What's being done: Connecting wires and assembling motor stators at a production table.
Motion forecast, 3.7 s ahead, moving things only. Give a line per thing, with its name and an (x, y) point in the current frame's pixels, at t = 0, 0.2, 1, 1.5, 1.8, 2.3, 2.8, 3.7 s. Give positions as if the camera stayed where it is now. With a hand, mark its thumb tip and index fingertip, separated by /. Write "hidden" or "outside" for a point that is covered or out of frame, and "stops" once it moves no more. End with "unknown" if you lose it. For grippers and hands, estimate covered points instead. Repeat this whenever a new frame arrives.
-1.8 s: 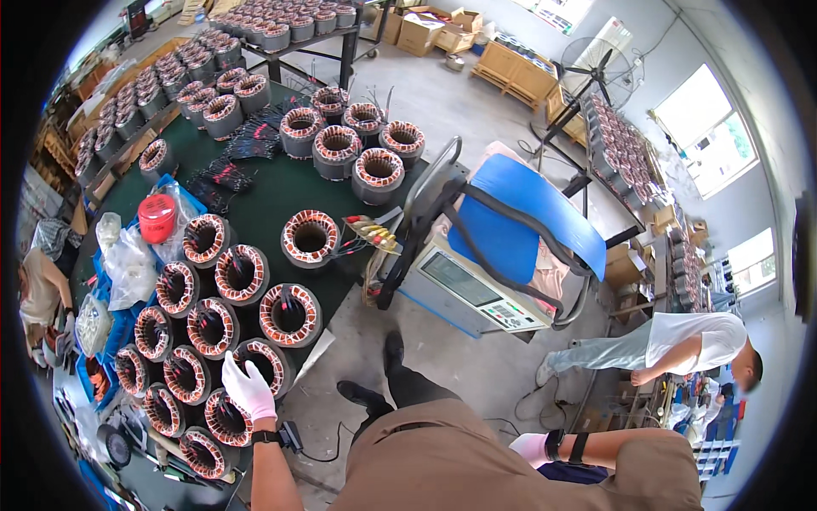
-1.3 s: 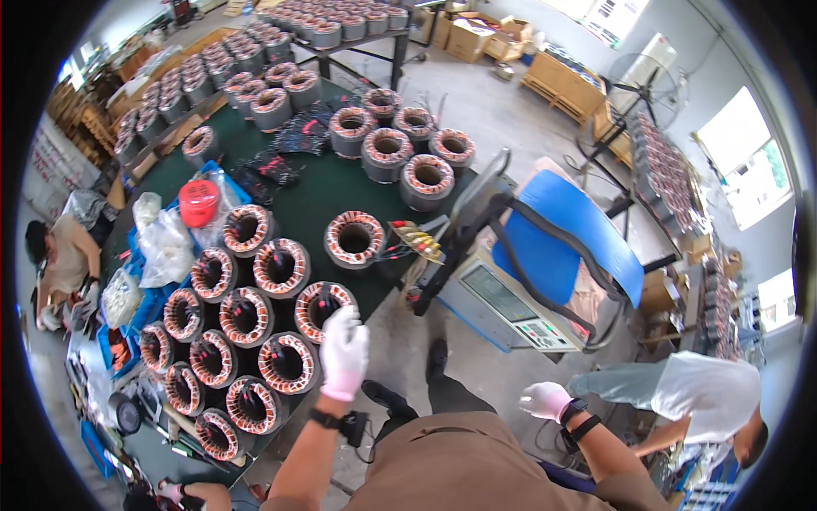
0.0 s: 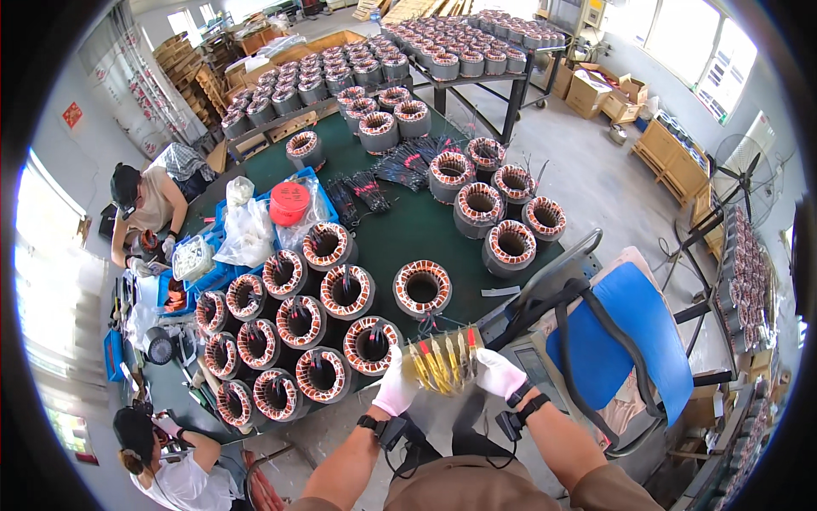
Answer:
yellow test board with alligator clips: (442, 360) (444, 365) (512, 383) (505, 383) (514, 368) (508, 351) (501, 333) (499, 353)
gray stator with copper windings: (423, 289) (423, 289) (423, 289) (423, 289) (423, 289) (423, 293) (415, 218) (415, 194)
left hand: (394, 346)/(426, 346) (424, 365)/(440, 357) (445, 332)/(437, 331) (520, 337)/(518, 335) (408, 283)/(402, 279) (431, 280)/(425, 270) (404, 219)/(395, 227) (422, 217)/(411, 205)
right hand: (475, 352)/(458, 345) (454, 373)/(445, 359) (523, 398)/(519, 382) (527, 393)/(508, 374) (537, 375)/(522, 361) (524, 356)/(516, 344) (515, 339)/(509, 329) (514, 366)/(507, 349)

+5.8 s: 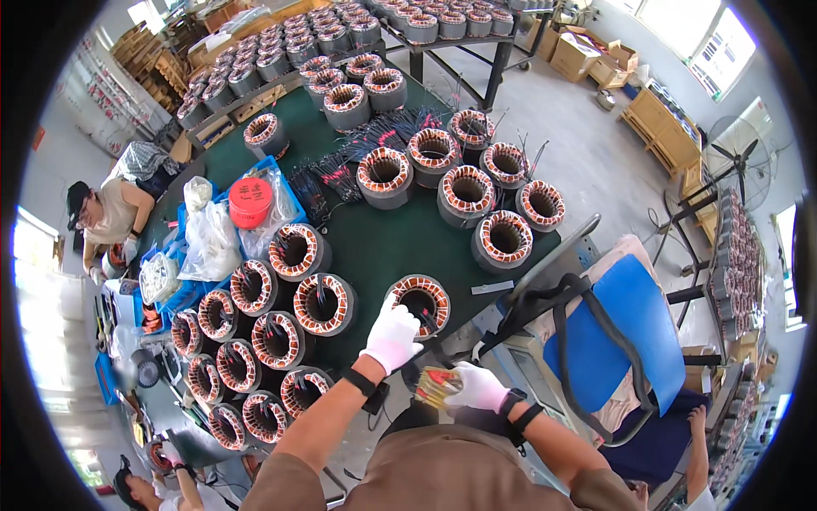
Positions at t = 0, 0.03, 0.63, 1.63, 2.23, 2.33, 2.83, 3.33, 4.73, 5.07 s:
yellow test board with alligator clips: (438, 386) (435, 386) (455, 384) (463, 386) (480, 397) (479, 397) (480, 390) (475, 388) (469, 391) (475, 378)
left hand: (418, 340)/(411, 331) (425, 342)/(416, 333) (426, 335)/(426, 334) (412, 290)/(417, 300) (429, 395)/(444, 385) (430, 394)/(446, 383) (462, 320)/(460, 316) (456, 307)/(451, 304) (466, 362)/(463, 356) (423, 332)/(418, 323)
right hand: (446, 400)/(451, 376) (443, 399)/(448, 375) (464, 402)/(466, 373) (485, 377)/(476, 358) (511, 386)/(500, 373) (508, 386)/(498, 374) (512, 382)/(504, 368) (507, 379)/(499, 364) (492, 380)/(488, 366) (507, 366)/(509, 343)

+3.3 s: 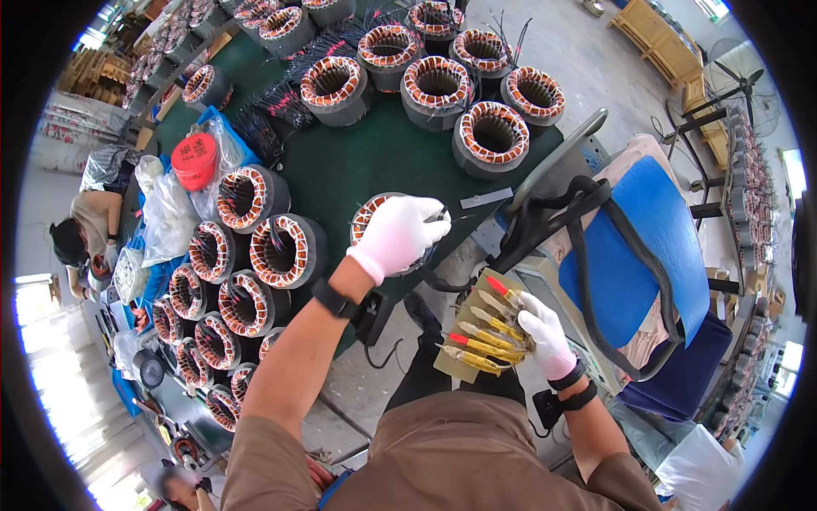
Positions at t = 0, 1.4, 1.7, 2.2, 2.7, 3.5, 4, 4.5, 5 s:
yellow test board with alligator clips: (481, 327) (475, 332) (480, 316) (483, 322) (479, 323) (476, 317) (475, 317) (473, 318) (481, 308)
left hand: (445, 227)/(439, 225) (466, 296)/(462, 289) (406, 265)/(399, 253) (436, 330)/(441, 320) (442, 252)/(445, 249) (452, 295)/(450, 293) (451, 299)/(451, 296) (450, 303)/(451, 295) (463, 352)/(467, 344)
right hand: (520, 314)/(508, 295) (501, 317)/(495, 298) (519, 299)/(519, 267) (515, 310)/(512, 281) (506, 332)/(509, 282) (501, 330)/(506, 279) (503, 331)/(506, 280) (500, 331)/(504, 279) (507, 322)/(512, 272)

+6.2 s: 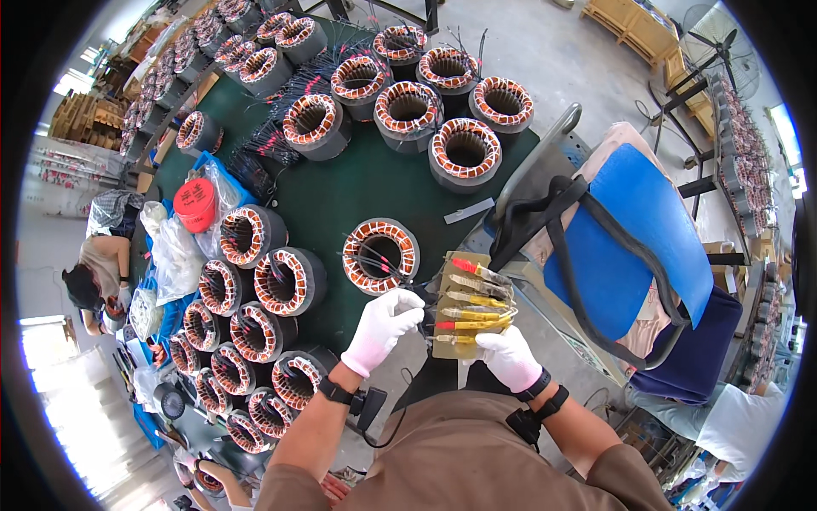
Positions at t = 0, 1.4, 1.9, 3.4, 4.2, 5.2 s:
yellow test board with alligator clips: (470, 308) (458, 324) (471, 325) stops
left hand: (420, 314)/(420, 306) (423, 361)/(431, 343) (413, 308)/(418, 295) (432, 304)/(432, 296) (411, 323)/(409, 317) (434, 335)/(424, 328)
right hand: (479, 336)/(468, 313) (483, 338)/(469, 305) (496, 322)/(486, 305) (490, 323)/(493, 284) (488, 348)/(493, 288) (486, 345)/(492, 292)

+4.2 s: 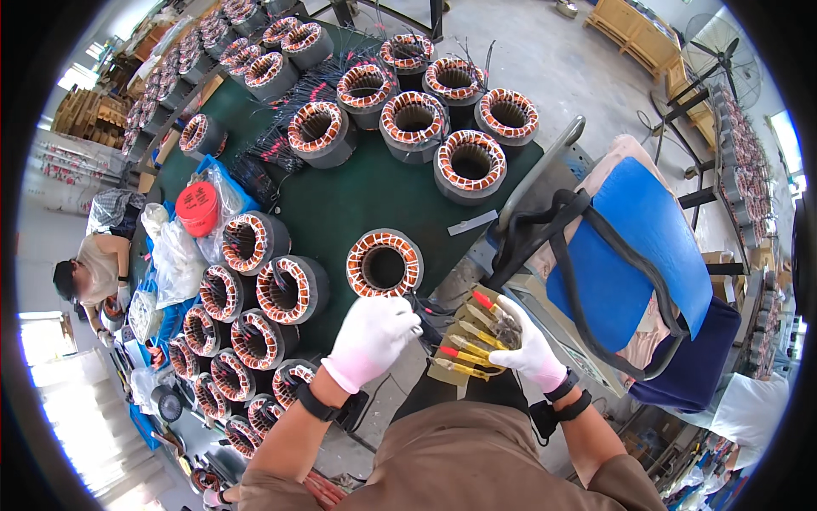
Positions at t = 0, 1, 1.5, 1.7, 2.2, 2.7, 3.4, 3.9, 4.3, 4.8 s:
yellow test board with alligator clips: (472, 337) (468, 339) (465, 338) (466, 336) (474, 330) (485, 316) (479, 318) (480, 317) (481, 320) (450, 311)
left hand: (414, 334)/(413, 328) (436, 346)/(426, 339) (439, 337)/(428, 335) (425, 334)/(417, 318) (451, 371)/(459, 360) (470, 368)/(476, 350) (441, 327)/(440, 325) (444, 328)/(444, 325) (440, 337)/(439, 326) (363, 430)/(361, 422)
right hand: (490, 359)/(496, 299) (487, 356)/(494, 304) (483, 358)/(493, 302) (486, 357)/(497, 301) (502, 349)/(512, 305) (502, 342)/(489, 318) (490, 336)/(479, 317) (493, 334)/(477, 316) (489, 340)/(474, 331) (459, 344)/(453, 344)

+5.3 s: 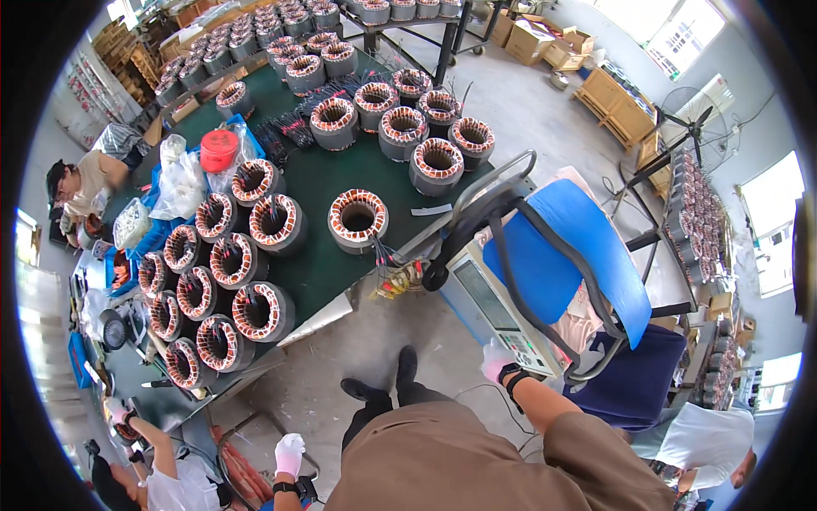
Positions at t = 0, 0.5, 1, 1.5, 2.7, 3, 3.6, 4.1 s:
left hand: (298, 438)/(301, 436) (278, 444)/(282, 443) (239, 356)/(234, 350) (231, 333)/(233, 338) (236, 339)/(238, 345) stops
right hand: (485, 362)/(490, 353) (502, 357)/(507, 341) (430, 380)/(434, 380) (466, 341)/(471, 339) (450, 321)/(455, 324) stops

